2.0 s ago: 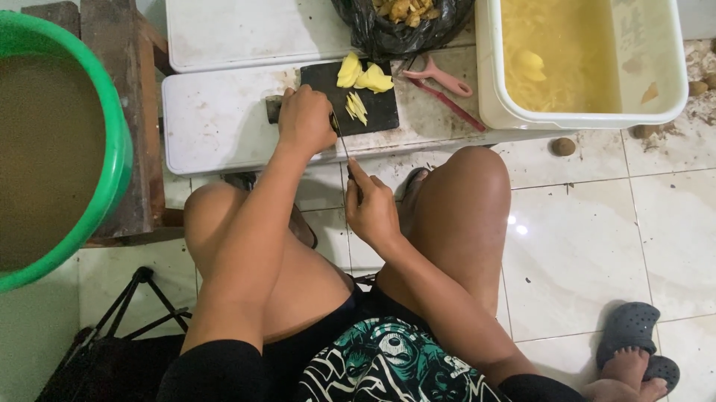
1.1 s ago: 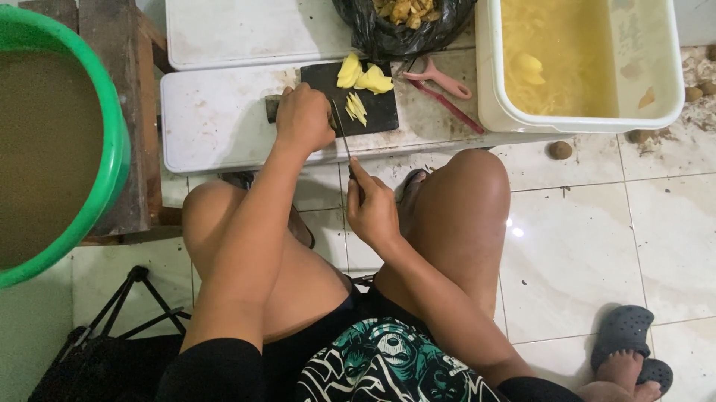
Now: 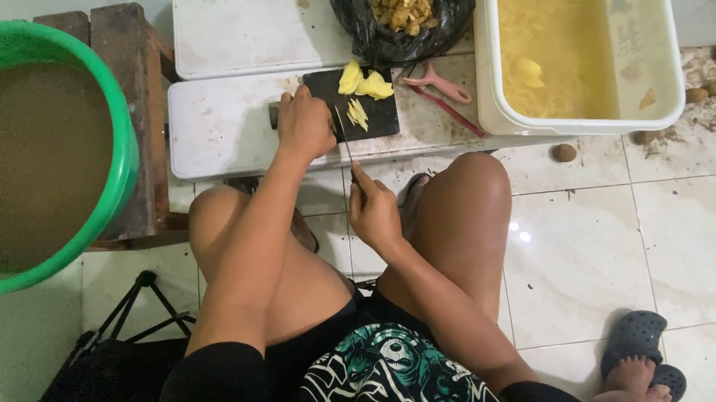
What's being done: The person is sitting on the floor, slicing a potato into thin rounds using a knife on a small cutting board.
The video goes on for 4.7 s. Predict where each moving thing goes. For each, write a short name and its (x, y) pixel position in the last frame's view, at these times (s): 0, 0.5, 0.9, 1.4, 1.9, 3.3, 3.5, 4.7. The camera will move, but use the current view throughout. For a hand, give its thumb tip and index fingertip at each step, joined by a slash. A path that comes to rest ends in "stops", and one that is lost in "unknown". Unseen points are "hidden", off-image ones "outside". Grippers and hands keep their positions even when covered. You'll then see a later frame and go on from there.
left hand: (324, 128)/(325, 131) (324, 128)/(324, 130) (319, 131)/(320, 138) (328, 130)/(324, 125) (328, 128)/(326, 132) (317, 121)/(314, 123) (319, 123)/(315, 123) (348, 124)/(348, 122)

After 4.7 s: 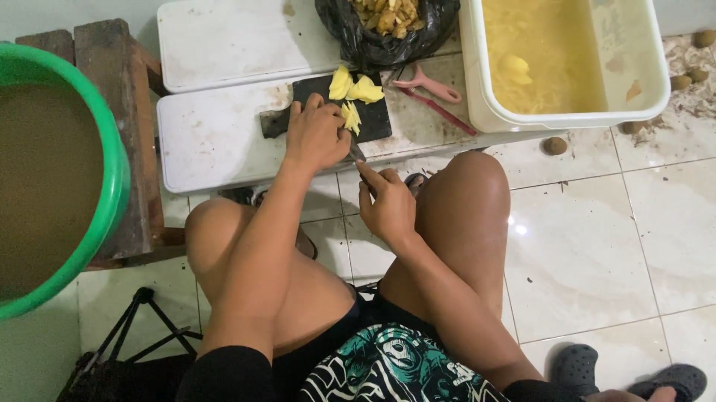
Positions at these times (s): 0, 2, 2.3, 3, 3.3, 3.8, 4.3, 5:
kitchen knife with dark blade: (357, 156) outside (682, 234) (498, 166) (423, 138) (353, 158) stops
peeled potato slice: hidden (333, 111) (309, 134) (319, 127) (318, 125) (328, 123) (337, 124) (339, 123)
left hand: (341, 132)/(341, 130) (317, 107)/(324, 90) (299, 125)/(307, 112) (307, 120)/(316, 104) (303, 117)/(305, 100) (321, 133)/(322, 124) (332, 127)/(327, 130) (330, 124)/(327, 131)
right hand: (365, 186)/(359, 166) outside unknown

